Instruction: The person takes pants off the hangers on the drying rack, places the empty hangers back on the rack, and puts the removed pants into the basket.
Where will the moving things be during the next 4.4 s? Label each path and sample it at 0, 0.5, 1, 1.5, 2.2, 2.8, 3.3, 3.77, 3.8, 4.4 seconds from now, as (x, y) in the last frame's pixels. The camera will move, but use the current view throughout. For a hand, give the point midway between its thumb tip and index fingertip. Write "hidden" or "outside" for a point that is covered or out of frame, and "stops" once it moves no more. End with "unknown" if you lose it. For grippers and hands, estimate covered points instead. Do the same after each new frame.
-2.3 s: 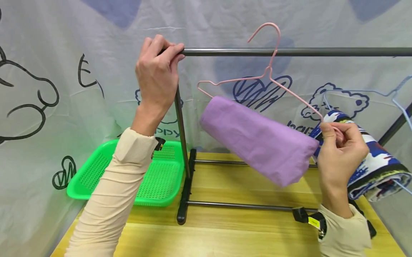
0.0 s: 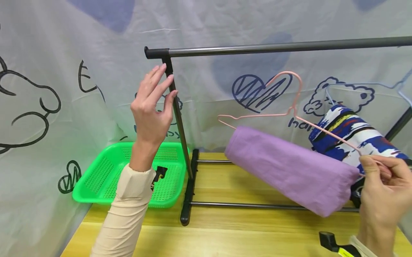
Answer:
pink clothes hanger: (293, 111) (287, 113) (283, 114) (278, 117) (270, 123) (263, 128) (250, 135) (240, 146) (239, 146) (232, 147)
folded purple pants: (293, 170) (286, 171) (282, 170) (277, 171) (271, 174) (263, 178) (257, 181) (256, 186) (255, 186) (250, 187)
left hand: (175, 84) (174, 116) (179, 137) (191, 145) (208, 155) (217, 158) (221, 162) (221, 168) (220, 168) (218, 174)
right hand: (357, 153) (350, 154) (344, 153) (336, 153) (330, 154) (324, 155) (316, 156) (310, 159) (309, 160) (301, 160)

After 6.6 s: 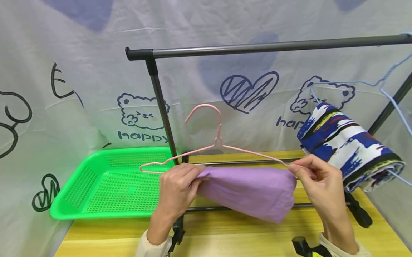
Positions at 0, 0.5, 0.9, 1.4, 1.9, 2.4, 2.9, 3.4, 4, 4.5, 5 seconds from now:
pink clothes hanger: (218, 141) (212, 141) (202, 146) (200, 149) (221, 146) (254, 132) (271, 107) (295, 86) (292, 83) (288, 87) (288, 87)
folded purple pants: (245, 191) (243, 189) (238, 188) (235, 187) (235, 188) (228, 190) (225, 189) stops
left hand: (204, 169) (202, 168) (200, 169) (197, 169) (192, 167) (184, 166) stops
right hand: (285, 164) (277, 165) (269, 167) (264, 167) (282, 165) (315, 162) (332, 155) (348, 152) (339, 149) (336, 149) (343, 146)

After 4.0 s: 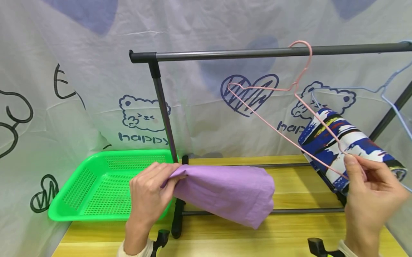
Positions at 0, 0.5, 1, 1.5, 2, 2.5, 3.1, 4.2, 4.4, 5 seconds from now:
folded purple pants: (222, 193) (222, 191) (222, 192) (224, 192) (225, 195) (227, 196) (224, 202) (219, 202) (217, 201) (204, 198)
left hand: (182, 167) (181, 166) (183, 166) (185, 167) (187, 169) (190, 170) (192, 175) (195, 193) (194, 191) (179, 192)
right hand: (343, 154) (340, 154) (347, 151) (331, 153) (282, 160) (249, 175) (237, 187) (239, 187) (237, 188) (228, 190)

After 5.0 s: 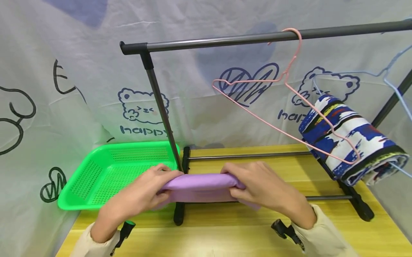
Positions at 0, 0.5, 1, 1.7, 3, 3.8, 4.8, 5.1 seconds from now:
folded purple pants: (202, 188) (171, 179) (141, 166) (123, 159) (125, 172) (124, 184) (127, 184) (129, 189)
left hand: (178, 182) (151, 178) (123, 168) (106, 163) (115, 178) unknown
right hand: (224, 180) (195, 173) (163, 165) (141, 162) (134, 173) (139, 195) (144, 190) (147, 183)

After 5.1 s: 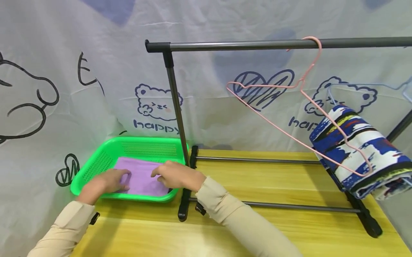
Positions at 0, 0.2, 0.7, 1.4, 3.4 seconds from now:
right hand: (156, 177) (163, 174) (188, 160) (227, 160) unknown

